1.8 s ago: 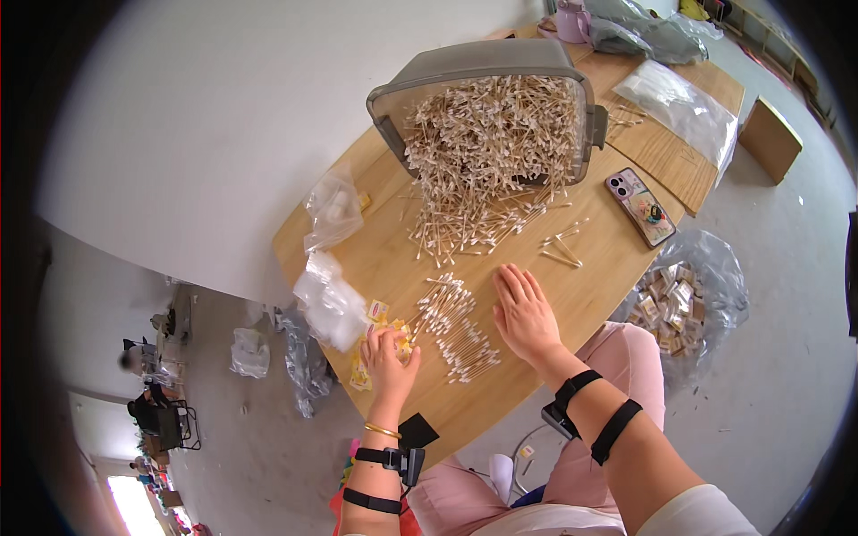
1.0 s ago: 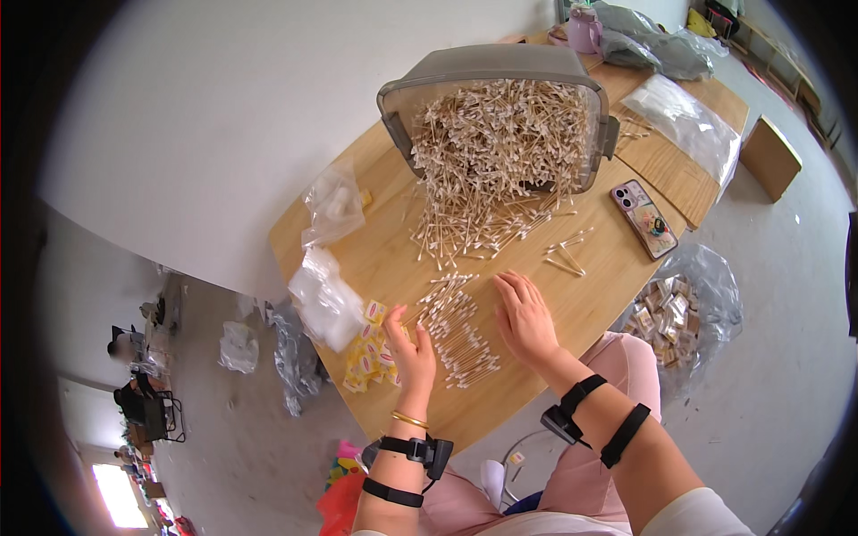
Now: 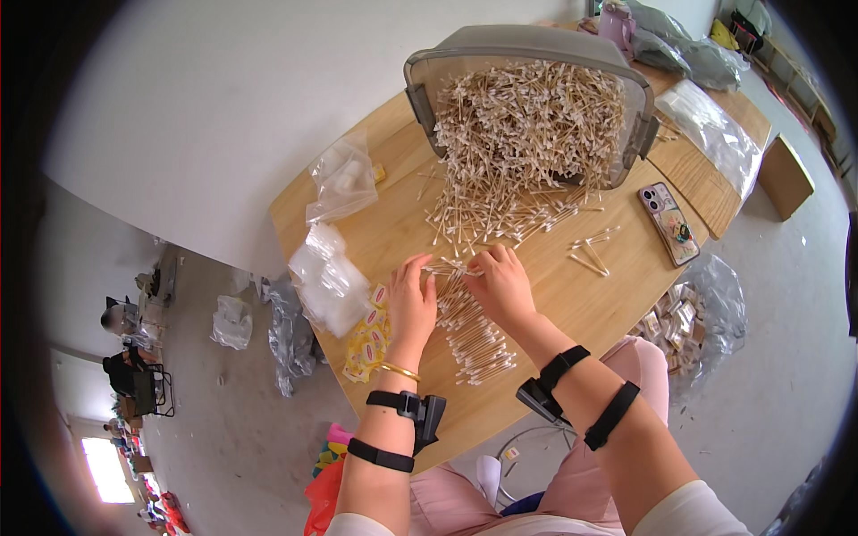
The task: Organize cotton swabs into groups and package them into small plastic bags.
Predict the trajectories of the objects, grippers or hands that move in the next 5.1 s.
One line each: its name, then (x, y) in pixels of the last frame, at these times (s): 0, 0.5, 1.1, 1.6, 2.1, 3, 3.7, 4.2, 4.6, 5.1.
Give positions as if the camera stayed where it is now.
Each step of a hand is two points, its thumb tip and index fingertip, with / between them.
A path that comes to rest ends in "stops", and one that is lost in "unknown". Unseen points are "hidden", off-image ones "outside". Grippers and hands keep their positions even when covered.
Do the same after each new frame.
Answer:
row of cotton swabs: (471, 324) (472, 325) (475, 327) (478, 324) (480, 325) (467, 319) (463, 319) (469, 320) (457, 311) (463, 318)
left hand: (430, 277)/(428, 262) (434, 297)/(426, 282) (483, 315)/(446, 276) (490, 328)/(456, 283) (488, 288)/(441, 260) (496, 325)/(459, 283) (490, 333)/(455, 290) (481, 345)/(432, 301) (466, 335)/(434, 300) (486, 368)/(447, 328)
right hand: (474, 277)/(474, 268) (471, 279)/(467, 270) (478, 287)/(459, 268) (521, 296)/(514, 275) (514, 296)/(512, 276) (508, 295)/(509, 277) (506, 295)/(508, 278) (510, 296)/(507, 279) (468, 323)/(459, 289) (491, 358)/(485, 323)

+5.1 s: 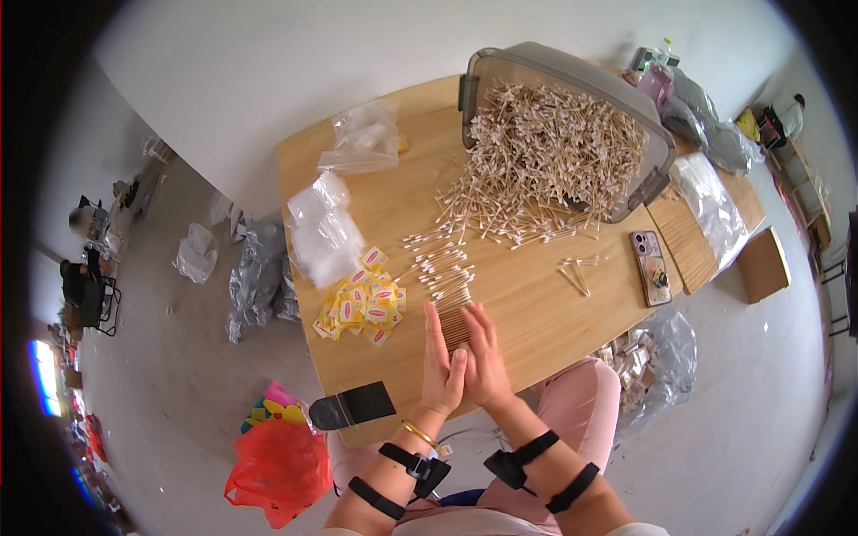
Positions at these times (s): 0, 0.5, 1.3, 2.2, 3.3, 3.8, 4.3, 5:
left hand: (462, 351)/(429, 307) (489, 345)/(453, 304) (497, 362)/(463, 317) (496, 392)/(467, 344) (481, 372)/(452, 318) (486, 362)/(458, 312) (473, 307)/(442, 267) (390, 278)/(387, 270)
right hand: (465, 345)/(467, 311) (504, 336)/(507, 309) (509, 336)/(507, 310) (511, 331)/(508, 311) (503, 333)/(505, 315) stops

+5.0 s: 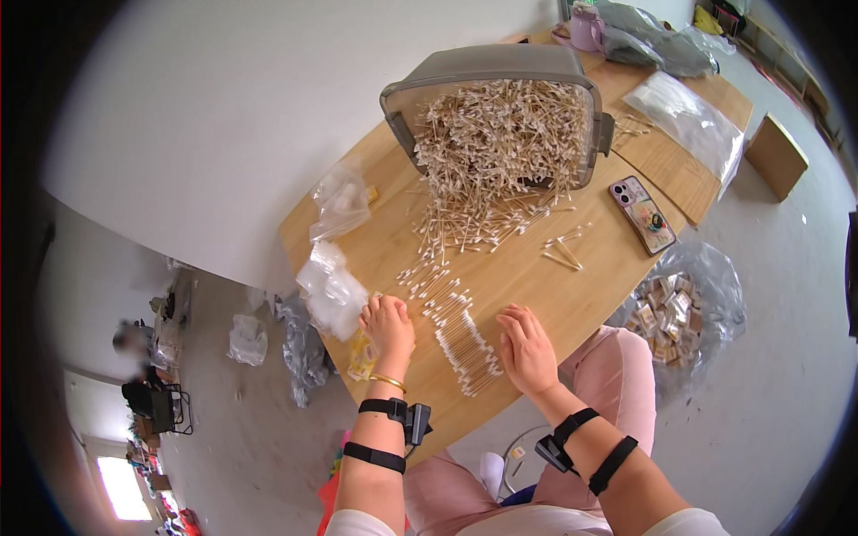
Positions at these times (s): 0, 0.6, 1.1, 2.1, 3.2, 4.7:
left hand: (405, 310)/(399, 305) (458, 278)/(420, 255) (456, 281)/(420, 256) (448, 290)/(418, 265) (437, 276)/(415, 260) (472, 288)/(438, 262)
right hand: (506, 336)/(502, 318) (505, 335)/(503, 319) (504, 336)/(503, 321) (505, 334)/(502, 320) (462, 261)/(450, 254) (431, 242)/(439, 222)

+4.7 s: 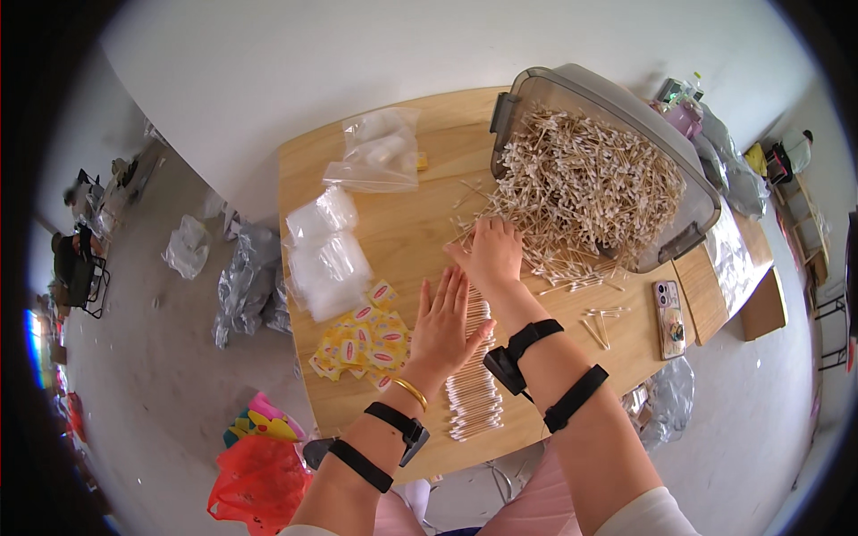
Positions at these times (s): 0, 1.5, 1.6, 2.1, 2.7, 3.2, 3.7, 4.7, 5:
left hand: (492, 321)/(464, 274) (491, 317)/(463, 275) (490, 317)/(463, 274) (491, 318)/(463, 276) (491, 318)/(464, 276) (489, 318)/(452, 267) (485, 314)/(447, 267) (469, 322)/(430, 269) (495, 325)/(463, 271)
right hand: (460, 246)/(478, 229) (496, 256)/(496, 250) (505, 256)/(503, 250) (458, 258)/(453, 252) (472, 250)/(475, 246) (482, 243)/(473, 238) (473, 249)/(463, 240) (538, 330)/(532, 315) (529, 333)/(527, 319)

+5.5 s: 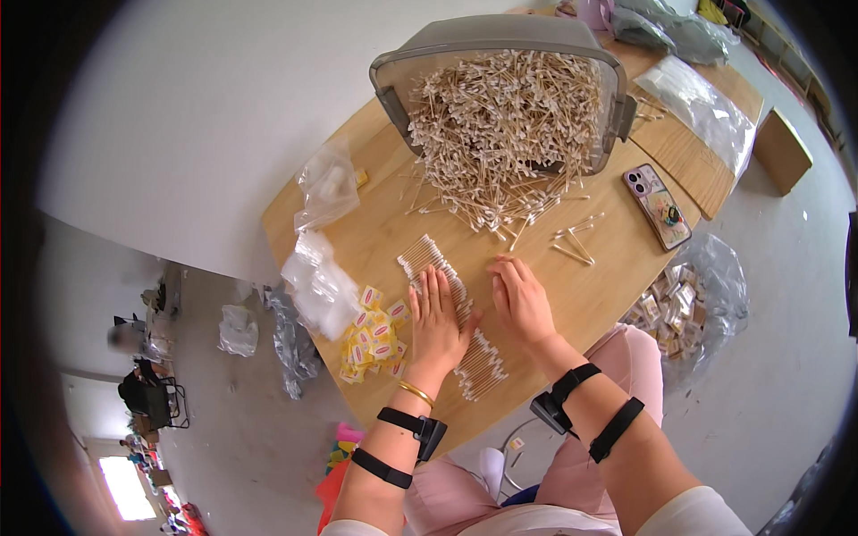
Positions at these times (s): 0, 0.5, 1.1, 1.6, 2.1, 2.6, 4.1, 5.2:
left hand: (481, 312)/(437, 272) (477, 315)/(436, 274) (459, 333)/(445, 316) (464, 336)/(455, 334) (498, 388)/(481, 379) (503, 360)/(454, 320) unknown

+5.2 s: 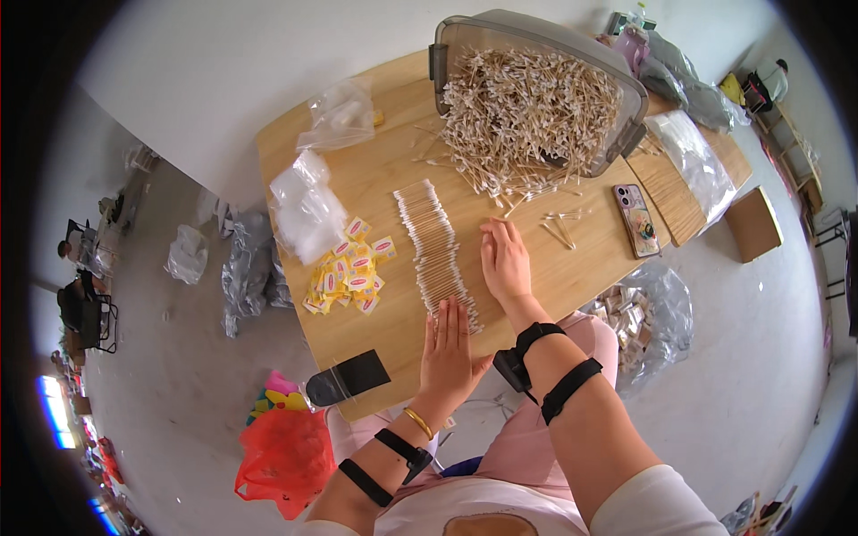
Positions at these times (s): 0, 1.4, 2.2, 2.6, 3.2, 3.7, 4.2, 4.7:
left hand: (493, 355)/(458, 306) (465, 326)/(429, 289) (423, 249)/(394, 225) (423, 277)/(384, 245) (422, 340)/(385, 304) (417, 394)/(399, 366) (483, 354)/(458, 316) unknown
right hand: (488, 238)/(486, 229) (451, 315)/(462, 273) (459, 230)/(458, 203) (494, 257)/(488, 234) (499, 331)/(493, 307) (469, 335)/(460, 303) (470, 318)/(461, 302) (492, 322)/(481, 305)

